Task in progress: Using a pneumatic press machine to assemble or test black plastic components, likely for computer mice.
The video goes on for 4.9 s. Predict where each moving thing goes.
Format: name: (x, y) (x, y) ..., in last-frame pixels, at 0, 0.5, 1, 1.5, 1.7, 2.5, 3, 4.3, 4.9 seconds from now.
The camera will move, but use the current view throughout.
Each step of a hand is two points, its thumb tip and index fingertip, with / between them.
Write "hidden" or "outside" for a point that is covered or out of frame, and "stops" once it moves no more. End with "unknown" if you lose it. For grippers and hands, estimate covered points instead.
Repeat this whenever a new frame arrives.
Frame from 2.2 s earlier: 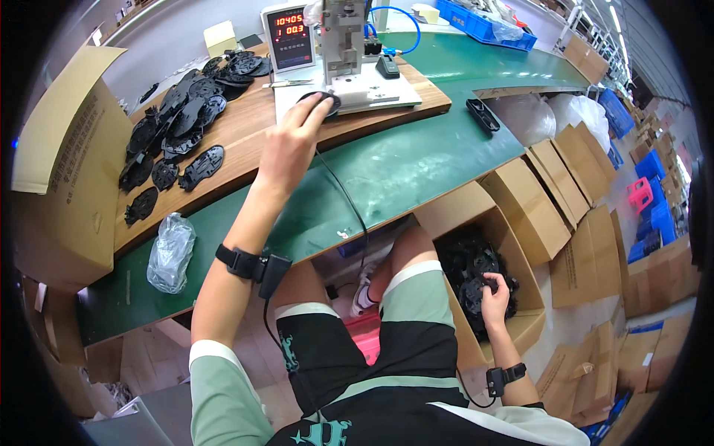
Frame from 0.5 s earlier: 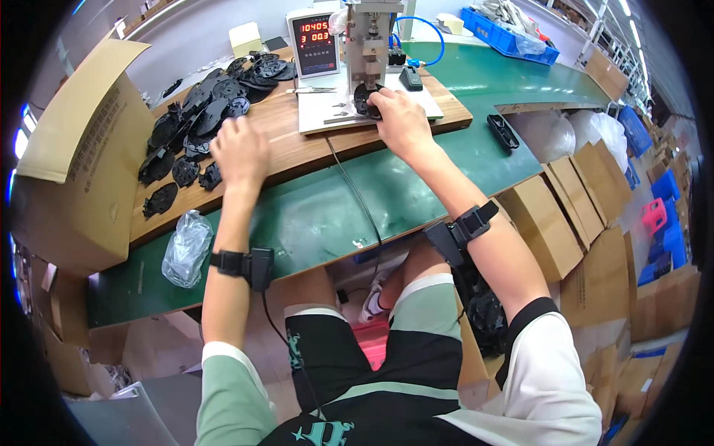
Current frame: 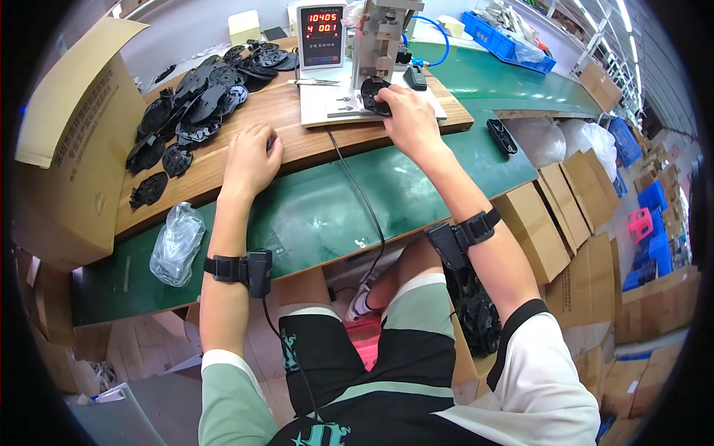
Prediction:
black plastic mouse base: (376, 96) (376, 95) (386, 89) (486, 294) (480, 317) (486, 310) hidden hidden hidden
black plastic mouse base: (269, 143) (275, 144) (247, 118) (283, 113) (316, 112) (397, 90) (394, 96) (384, 97) (398, 91)
black plastic mouse base: (176, 161) (176, 161) (176, 161) (176, 161) (176, 161) (176, 161) (176, 161) (261, 167) (342, 103)
left hand: (276, 138)/(268, 136) (291, 165)/(284, 132) (259, 114)/(248, 108) (283, 134)/(290, 113) (298, 128)/(306, 100) (376, 112)/(388, 100) (369, 111)/(385, 76) (258, 195)/(267, 166) (330, 126)/(350, 101)
right hand: (393, 110)/(381, 102) (392, 108)/(381, 101) (399, 103)/(391, 92) (487, 302)/(490, 294) (484, 325)/(488, 319) (483, 315)/(493, 303) (407, 154)/(413, 109) (389, 106)/(381, 101) (402, 106)/(390, 93)

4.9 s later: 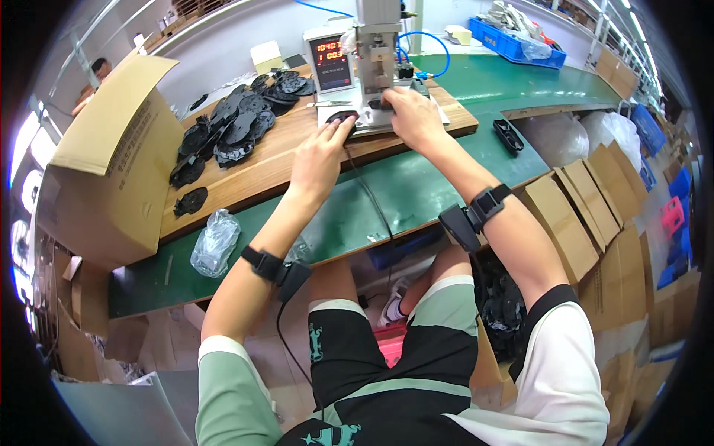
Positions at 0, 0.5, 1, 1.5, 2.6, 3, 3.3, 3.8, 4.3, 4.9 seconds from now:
black plastic mouse base: (383, 104) (498, 251) (492, 286) hidden hidden hidden hidden hidden hidden hidden
black plastic mouse base: (341, 120) (379, 106) (382, 104) (374, 107) (379, 111) (376, 111) (388, 106) (515, 254) (494, 290) hidden
black plastic mouse base: hidden hidden hidden hidden (295, 138) (297, 149) (322, 130) (384, 106) (382, 107) (379, 105)
left hand: (337, 140)/(350, 118) (377, 126)/(390, 113) (381, 124)/(392, 112) (375, 126)/(387, 103) (292, 150)/(294, 134) (296, 162)/(299, 145) (320, 155)/(327, 133) (381, 127)/(398, 113) (380, 125)/(397, 112) (381, 127)/(386, 95)
right hand: (400, 117)/(388, 106) (505, 264)/(504, 247) (489, 296)/(492, 285) (406, 144)/(406, 106) (395, 117)/(387, 112) (393, 119)/(385, 113) (404, 114)/(394, 103) (514, 265)/(519, 250) (486, 299)/(493, 280) (397, 129)/(389, 104)

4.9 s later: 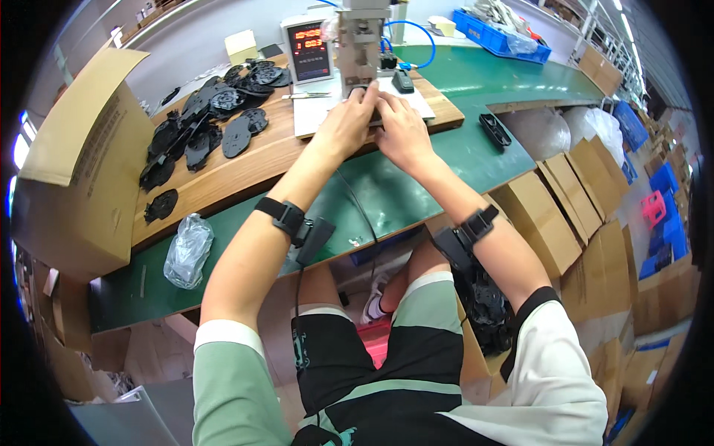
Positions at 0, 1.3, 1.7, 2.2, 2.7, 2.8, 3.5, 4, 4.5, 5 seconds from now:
black plastic mouse base: (364, 98) (367, 102) (366, 104) (366, 101) (445, 182) (473, 229) (485, 299) (483, 281) hidden hidden
black plastic mouse base: (235, 137) (283, 155) (289, 150) (267, 129) (267, 123) (269, 125) (368, 101) (365, 97) (367, 108) (345, 103)
left hand: (365, 121)/(373, 87) (285, 139)/(272, 134) (300, 157)/(298, 146) (276, 135)/(270, 126) (265, 134)/(263, 117) (268, 138)/(268, 119) (359, 118)/(377, 104) (361, 119)/(375, 103) (355, 124)/(366, 89) (261, 139)/(254, 120)
right hand: (383, 124)/(375, 97) (386, 115)/(374, 104) (387, 114)/(373, 105) (385, 115)/(372, 103) (455, 205)/(449, 181) (475, 246)/(475, 227) (487, 310)/(490, 299) (479, 296)/(485, 274) (376, 139)/(375, 97) (360, 112)/(352, 106)

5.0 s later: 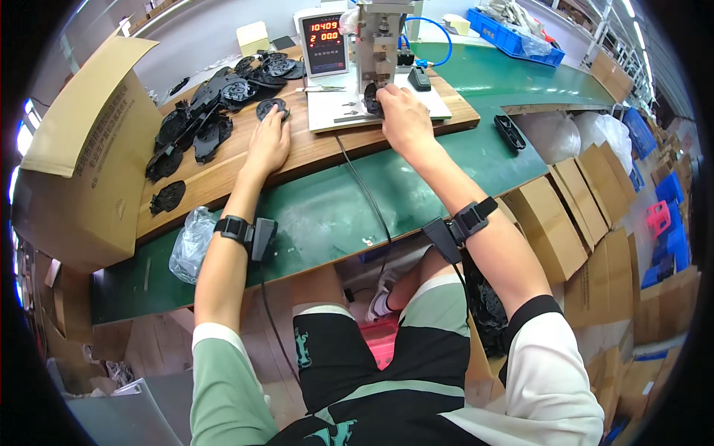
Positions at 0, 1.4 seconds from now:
black plastic mouse base: (376, 98) (391, 98)
black plastic mouse base: (272, 109) (291, 113)

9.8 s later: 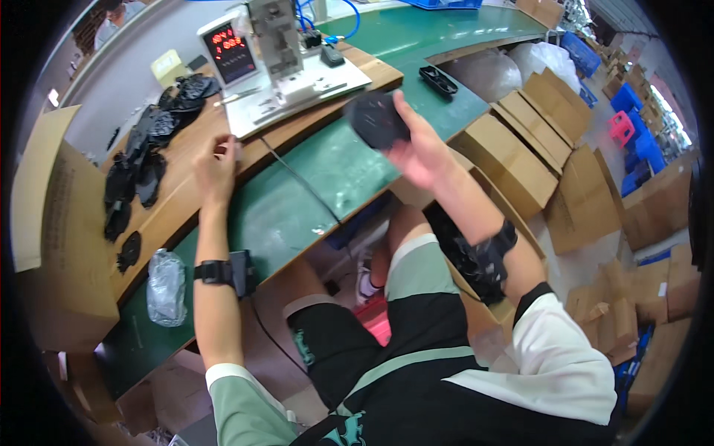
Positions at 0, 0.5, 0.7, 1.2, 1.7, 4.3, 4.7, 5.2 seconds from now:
black plastic mouse base: (377, 120) (455, 207) (499, 216) (484, 202) hidden hidden hidden hidden
left hand: (232, 131)/(228, 129) (219, 137)/(219, 134) (216, 136)/(216, 133) (214, 141)/(212, 141) (214, 146)/(214, 147) unknown
right hand: (400, 91)/(375, 98) (408, 160)/(420, 192) (444, 164)/(461, 197) (499, 205)/(489, 209) (478, 225)/(473, 222) outside unknown

